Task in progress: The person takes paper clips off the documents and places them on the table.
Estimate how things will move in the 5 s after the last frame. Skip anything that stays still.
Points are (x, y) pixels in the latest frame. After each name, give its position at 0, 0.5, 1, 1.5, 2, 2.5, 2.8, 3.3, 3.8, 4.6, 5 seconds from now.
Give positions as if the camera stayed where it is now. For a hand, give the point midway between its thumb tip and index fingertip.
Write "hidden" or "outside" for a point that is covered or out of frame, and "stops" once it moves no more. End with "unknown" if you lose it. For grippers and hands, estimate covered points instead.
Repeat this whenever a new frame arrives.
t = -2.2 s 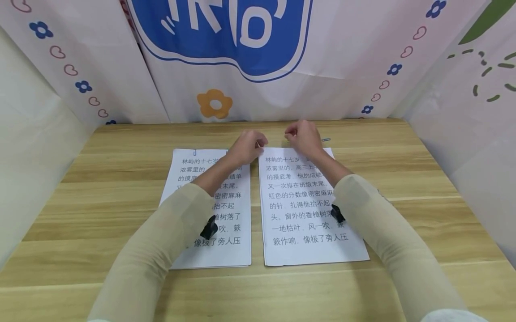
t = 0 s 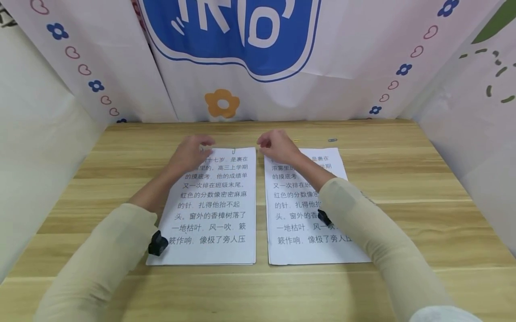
left hand: (206, 148) (189, 146) (184, 148) (181, 149) (180, 148) (176, 145) (176, 145) (183, 141) (198, 137) (221, 140) (223, 140)
right hand: (252, 147) (248, 147) (245, 148) (244, 149) (244, 147) stops

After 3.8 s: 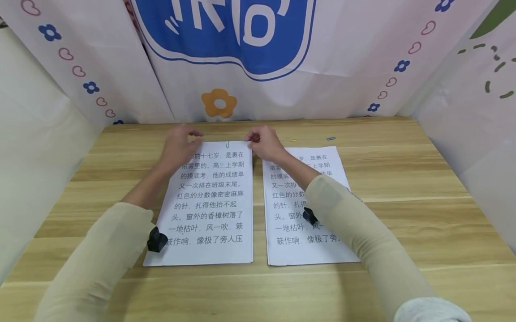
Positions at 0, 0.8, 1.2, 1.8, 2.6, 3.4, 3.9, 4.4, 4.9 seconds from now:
left hand: (195, 137) (218, 140) stops

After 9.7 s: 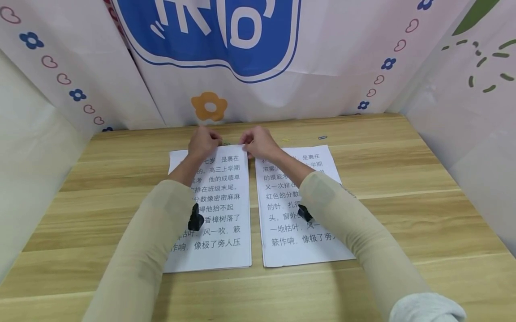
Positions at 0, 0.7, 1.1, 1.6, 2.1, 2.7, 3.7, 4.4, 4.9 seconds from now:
left hand: (213, 140) (204, 140) (196, 141) (194, 144) (183, 147) (183, 150) (182, 152) stops

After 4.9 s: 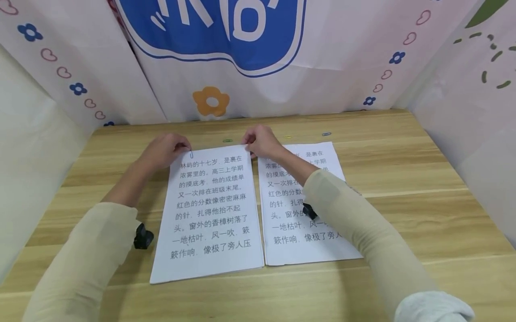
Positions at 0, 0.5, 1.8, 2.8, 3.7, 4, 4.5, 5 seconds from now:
blue paper clip: (191, 155) (191, 156) (190, 153) (190, 150) (189, 150) (189, 149) (189, 146) (188, 143)

